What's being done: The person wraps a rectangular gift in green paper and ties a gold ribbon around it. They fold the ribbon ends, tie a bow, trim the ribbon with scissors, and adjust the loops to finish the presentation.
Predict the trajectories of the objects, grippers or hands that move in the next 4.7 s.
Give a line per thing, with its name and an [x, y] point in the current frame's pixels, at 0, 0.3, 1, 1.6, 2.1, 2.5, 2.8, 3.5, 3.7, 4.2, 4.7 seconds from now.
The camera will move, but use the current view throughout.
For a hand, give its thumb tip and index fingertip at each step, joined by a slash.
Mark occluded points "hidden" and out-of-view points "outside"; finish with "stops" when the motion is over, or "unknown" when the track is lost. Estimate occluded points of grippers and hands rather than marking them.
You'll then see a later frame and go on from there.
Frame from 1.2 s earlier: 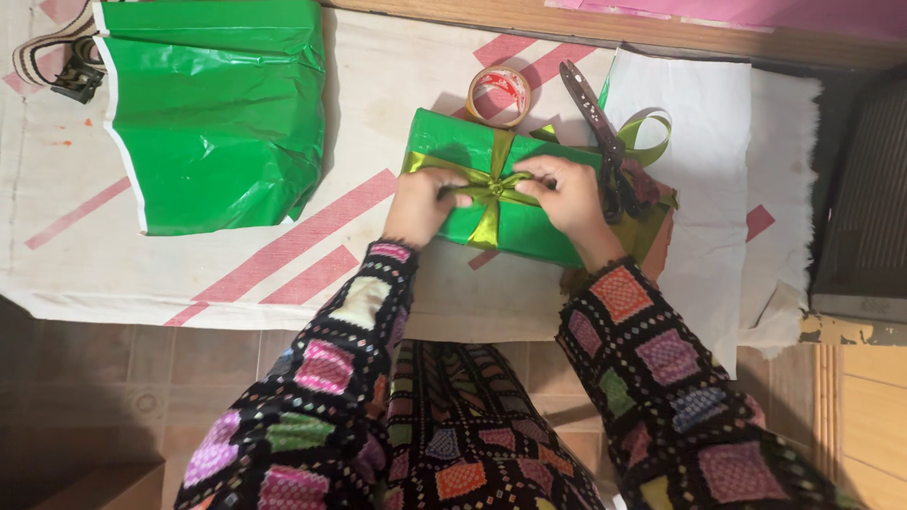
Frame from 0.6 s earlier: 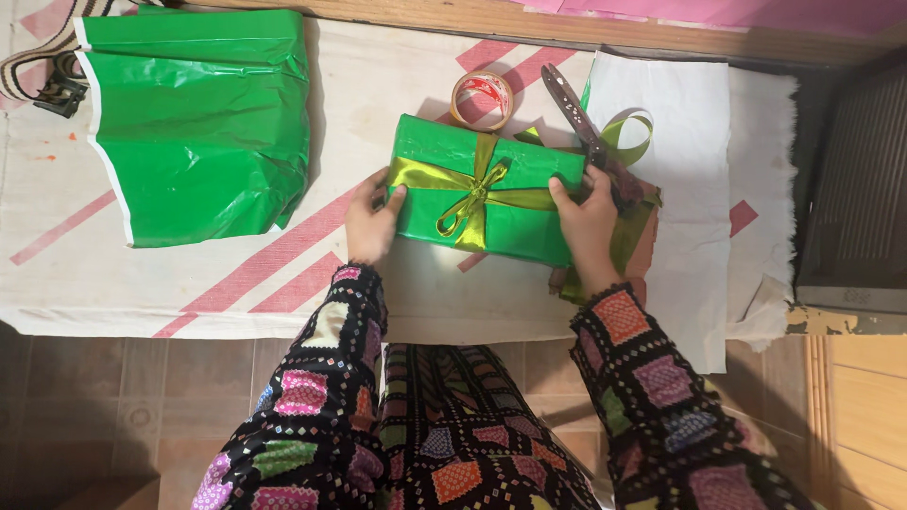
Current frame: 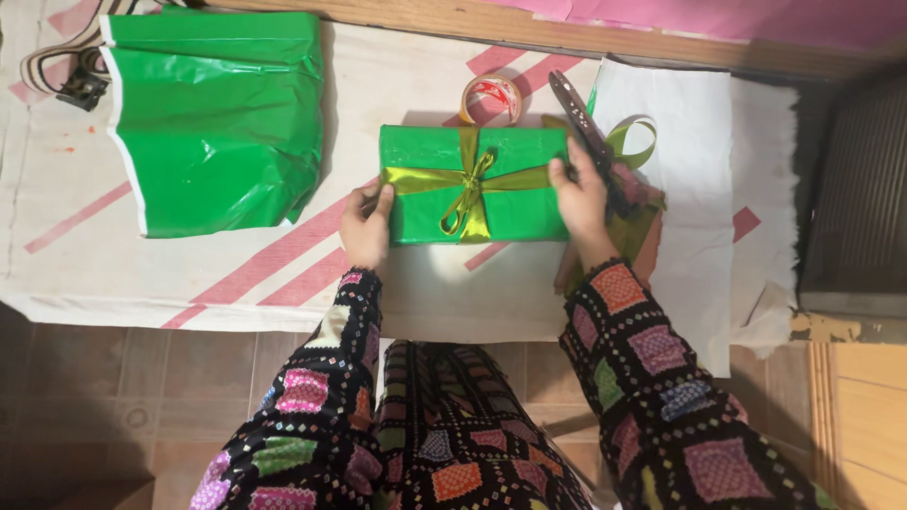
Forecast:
left hand: [391, 192]/[381, 185] [390, 184]/[378, 175] [390, 182]/[382, 176] [385, 187]/[384, 174] [392, 146]/[398, 144] [400, 115]/[411, 115] [425, 127]/[439, 125] [409, 103]/[401, 83] [410, 94]/[421, 86] [426, 86]/[442, 76] [321, 92]/[371, 19]
right hand: [554, 165]/[573, 141] [567, 176]/[578, 160] [571, 177]/[573, 186] [584, 183]/[576, 182] [586, 163]/[585, 154] [605, 112]/[598, 105] [614, 106]/[603, 98] [598, 113]/[612, 91] [590, 113]/[592, 97] [601, 99]/[602, 81] [747, 86]/[621, 42]

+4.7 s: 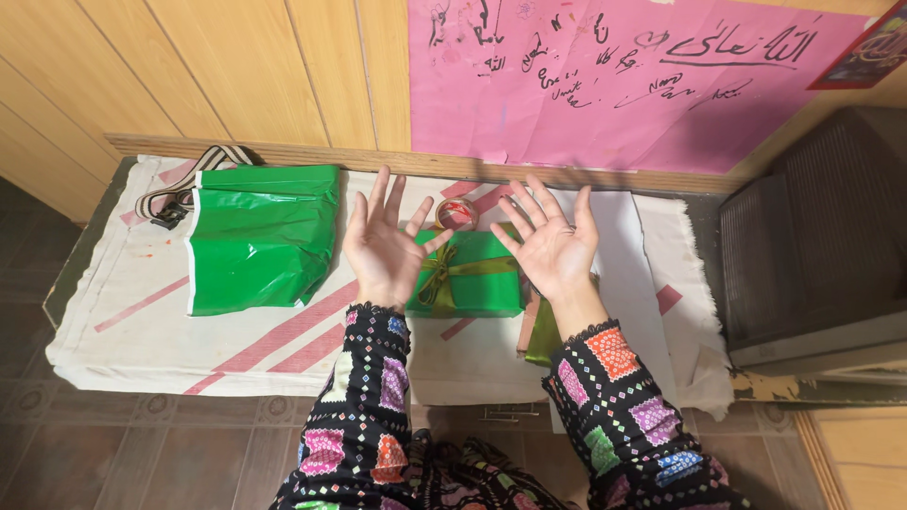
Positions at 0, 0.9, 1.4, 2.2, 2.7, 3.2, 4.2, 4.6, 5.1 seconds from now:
green wrapped gift box with gold ribbon: [451, 272] [451, 272] [451, 272] [451, 272] [451, 272] [451, 272] [463, 251] [471, 208] [472, 202]
left hand: [356, 196]/[385, 167] [400, 186]/[428, 164] [402, 196]/[423, 185] [449, 217]/[433, 183] [459, 220]/[436, 184] [412, 228]/[418, 218] [385, 262]/[390, 250] [377, 217]/[384, 205] [385, 212]/[380, 195]
right hand: [591, 188]/[526, 176] [580, 179]/[526, 171] [573, 183]/[521, 178] [522, 208]/[516, 200] [507, 218]/[514, 196] [537, 227]/[528, 228] [544, 232]/[542, 237] [566, 193]/[565, 192] [582, 194]/[571, 191]

